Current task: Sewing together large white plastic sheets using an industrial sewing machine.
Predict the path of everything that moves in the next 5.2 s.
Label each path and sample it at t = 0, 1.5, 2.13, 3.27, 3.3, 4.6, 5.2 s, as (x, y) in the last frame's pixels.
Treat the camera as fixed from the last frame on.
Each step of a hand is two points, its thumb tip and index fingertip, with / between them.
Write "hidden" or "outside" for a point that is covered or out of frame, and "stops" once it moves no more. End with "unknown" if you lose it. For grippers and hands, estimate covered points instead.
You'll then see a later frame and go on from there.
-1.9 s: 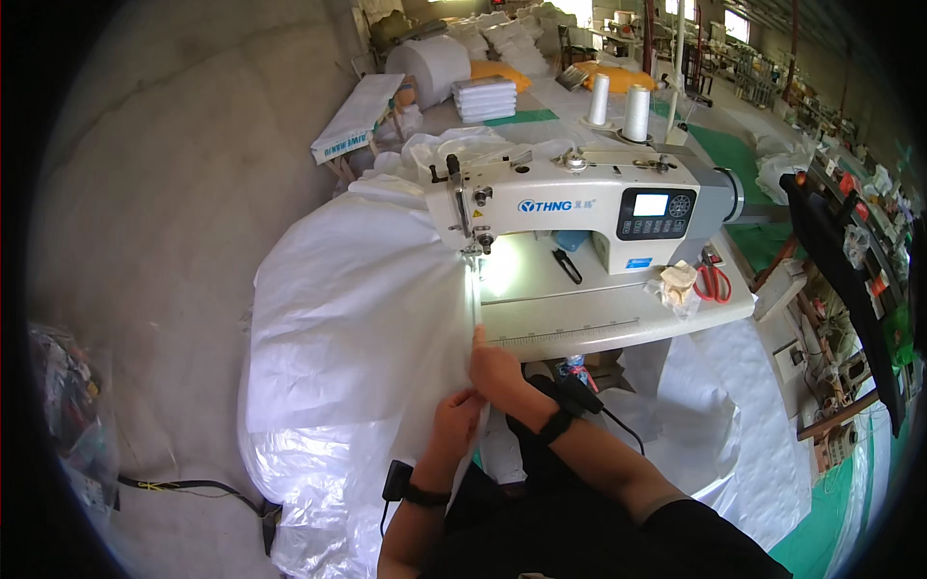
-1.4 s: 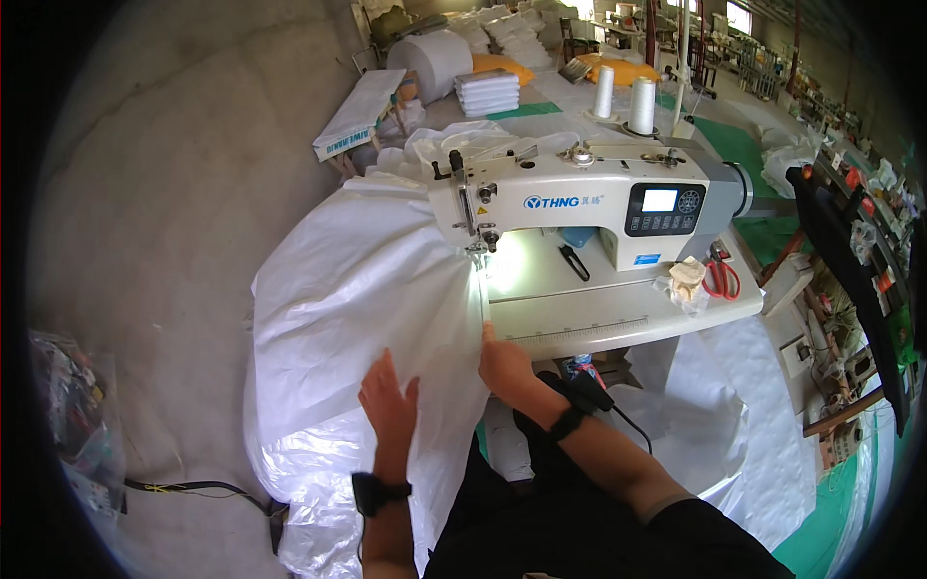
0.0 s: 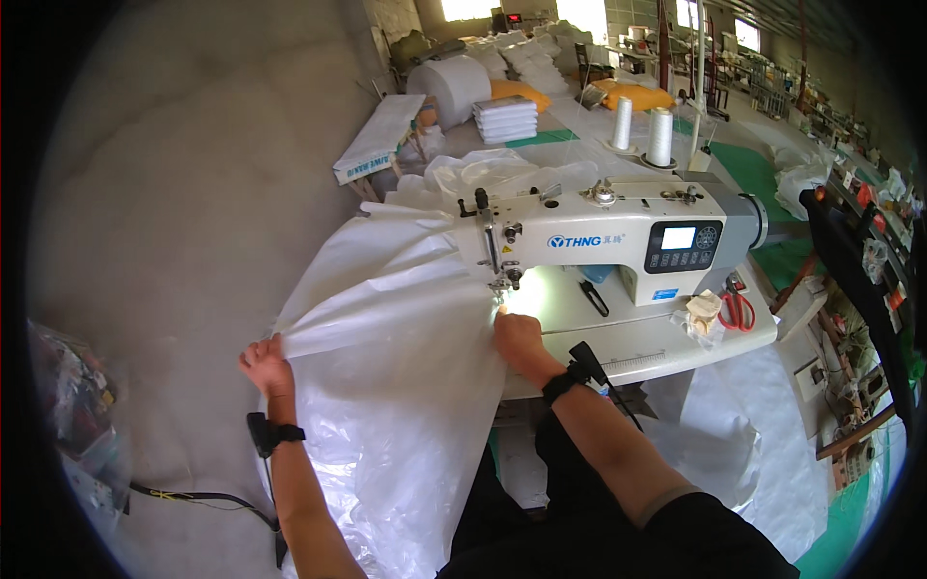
large white plastic sheet: (398, 362) (387, 353) (381, 346) (385, 386) (385, 386) (382, 414) (396, 396)
left hand: (276, 351)/(278, 331) (412, 349)/(402, 325) (386, 352)/(385, 343) (451, 472)/(449, 468) (450, 468)/(447, 463) (389, 434)/(388, 425) (498, 482)/(492, 472)
right hand: (503, 328)/(504, 315) (417, 460)/(409, 454) (413, 412)/(414, 405) (466, 459)/(480, 427) (464, 468)/(472, 438) (491, 468)/(482, 475) (490, 488)/(489, 487)

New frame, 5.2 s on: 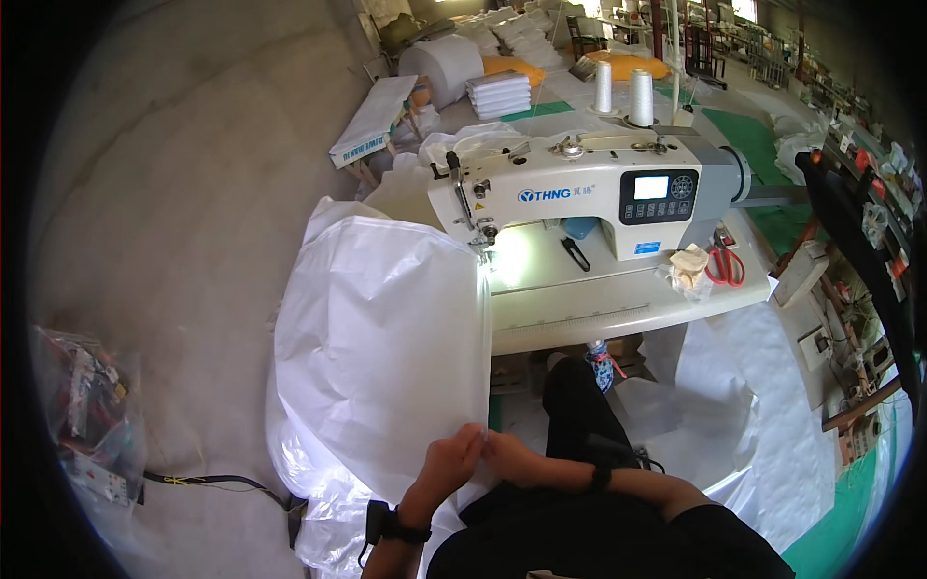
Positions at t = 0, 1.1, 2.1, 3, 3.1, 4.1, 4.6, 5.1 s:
large white plastic sheet: (384, 355) (386, 352) (381, 354) (376, 349) (376, 348) (390, 321) (387, 314) (381, 334)
left hand: (482, 437)/(478, 428) (504, 439)/(497, 439) (506, 424)/(499, 425) (492, 390)/(491, 389) (492, 388)/(492, 387) (393, 314)/(379, 297) (385, 279)/(376, 268) (389, 316)/(379, 298)
right hand: (478, 446)/(479, 446) (487, 284)/(491, 273) (486, 417)/(481, 423) (492, 336)/(495, 312) (492, 336)/(495, 312) (488, 289)/(493, 290) (467, 404)/(473, 427) (431, 479)/(426, 484)

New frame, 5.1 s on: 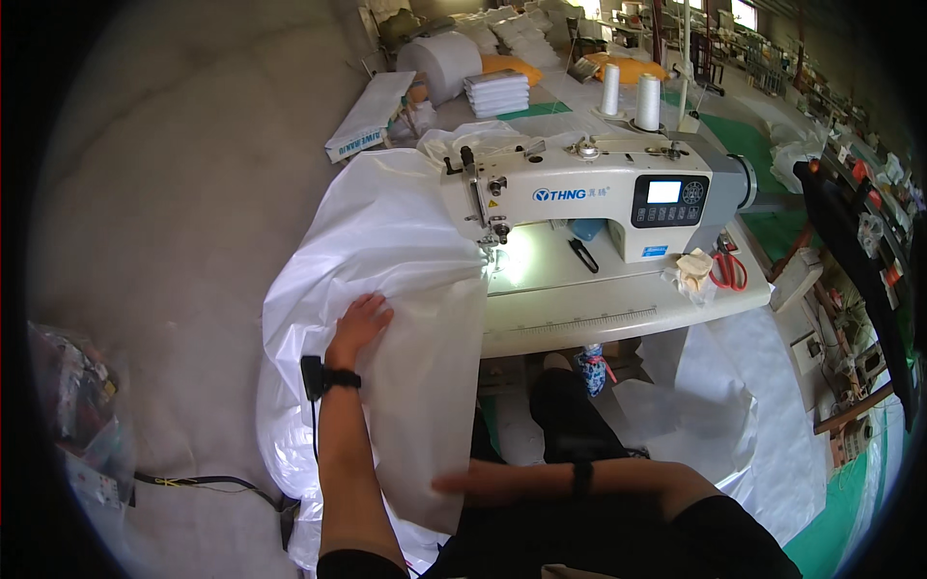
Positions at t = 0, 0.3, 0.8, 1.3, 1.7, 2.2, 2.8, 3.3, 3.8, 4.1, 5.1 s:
large white plastic sheet: (384, 333) (391, 342) (392, 378) (389, 355) (399, 351) (391, 351) (383, 339) (377, 333) (379, 316) (380, 312) (386, 305)
left hand: (391, 315)/(380, 296) (441, 361)/(412, 336) (366, 381)/(372, 374) (409, 409)/(408, 402) (477, 444)/(475, 437) (483, 431)/(480, 427) (492, 436)/(492, 440) (501, 438)/(496, 448) (505, 409)/(495, 419) (491, 400)/(484, 395) (352, 313)/(349, 284)
right hand: (438, 483)/(433, 489) (489, 473)/(490, 480) (480, 408)/(485, 419) (440, 458)/(428, 464) (490, 468)/(487, 467) (504, 440)/(514, 440) (497, 495)/(498, 492) (492, 300)/(494, 296) (500, 346)/(507, 313) (499, 363)/(508, 324) (495, 303)/(499, 280)

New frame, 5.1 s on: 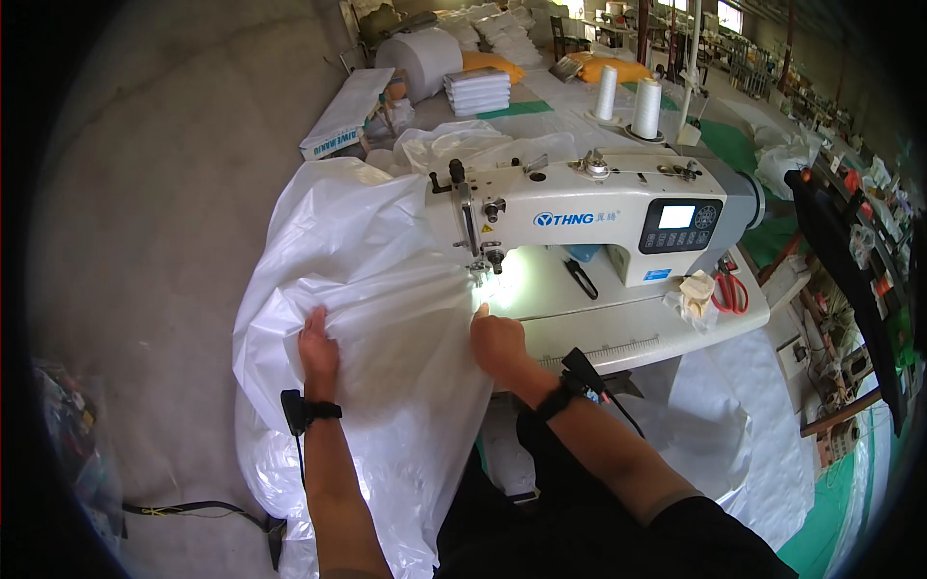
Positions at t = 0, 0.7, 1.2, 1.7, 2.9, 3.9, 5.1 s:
large white plastic sheet: (365, 333) (365, 338) (354, 358) (362, 384) (359, 364) (368, 395) (370, 360)
left hand: (327, 339)/(323, 308) (253, 366)/(256, 349) (450, 567)/(456, 555) (391, 343)/(363, 318) (422, 374)/(421, 361) (518, 460)/(513, 460) (514, 462)/(503, 466)
right hand: (484, 331)/(488, 304) (482, 308)/(484, 306) (465, 418)/(466, 426) (481, 472)/(475, 469) (493, 422)/(483, 414) (499, 409)/(489, 410) (496, 297)/(504, 296)

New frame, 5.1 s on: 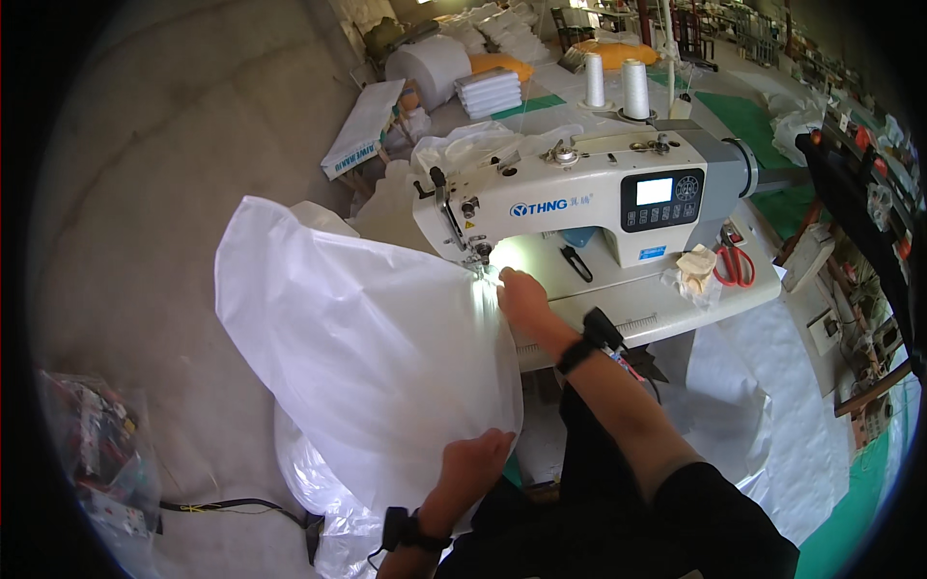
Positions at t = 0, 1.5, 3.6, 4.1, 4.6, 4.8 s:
large white plastic sheet: (380, 350) (366, 357) (362, 357) (365, 340) (365, 319) (367, 320)
left hand: (510, 441)/(501, 445) (503, 454)/(497, 457) (455, 411)/(451, 402) (393, 360)/(373, 345) (399, 302)/(382, 288) (397, 301)/(384, 287)
right hand: (497, 288)/(505, 287) (501, 319)/(513, 313) (497, 365)/(499, 336) (486, 320)/(492, 307) (474, 340)/(483, 340) (464, 400)/(469, 397)

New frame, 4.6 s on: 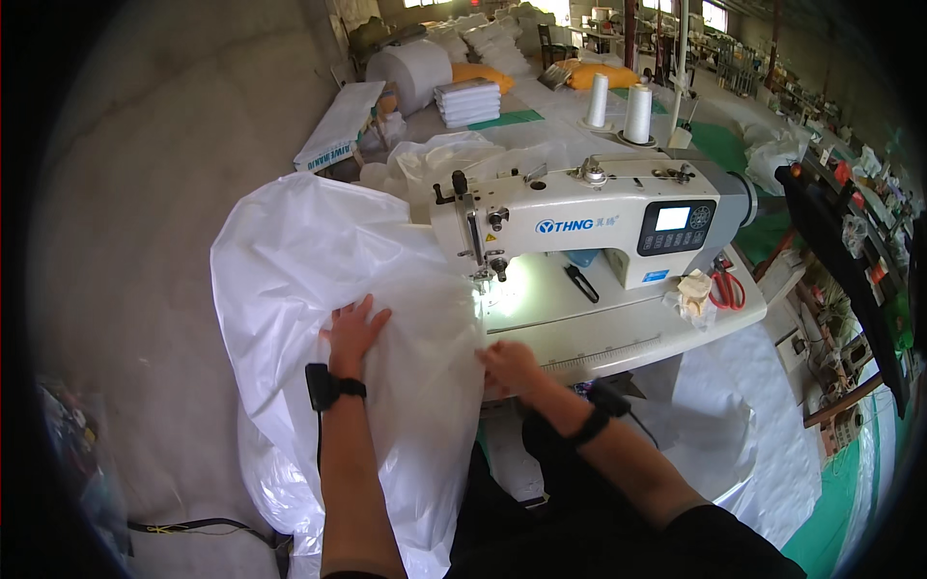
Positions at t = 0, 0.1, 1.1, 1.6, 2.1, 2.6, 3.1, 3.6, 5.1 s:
large white plastic sheet: (352, 333) (356, 334) (336, 331) (351, 394) (362, 423) (364, 415) (358, 410) (355, 418) (345, 398)
left hand: (388, 315)/(368, 299) (386, 313)/(370, 297) (364, 349)/(359, 333) (441, 477)/(409, 451) (514, 536)/(517, 526) (350, 512)/(352, 512) (465, 548)/(463, 536) (297, 537)/(279, 527) (297, 532)/(302, 506)
right hand: (475, 359)/(482, 359) (468, 424)/(467, 419) (425, 504)/(426, 446) outside (488, 499)/(476, 493) (450, 443)/(452, 451) (427, 559)/(420, 568) (448, 578)/outside (458, 547)/(450, 546)

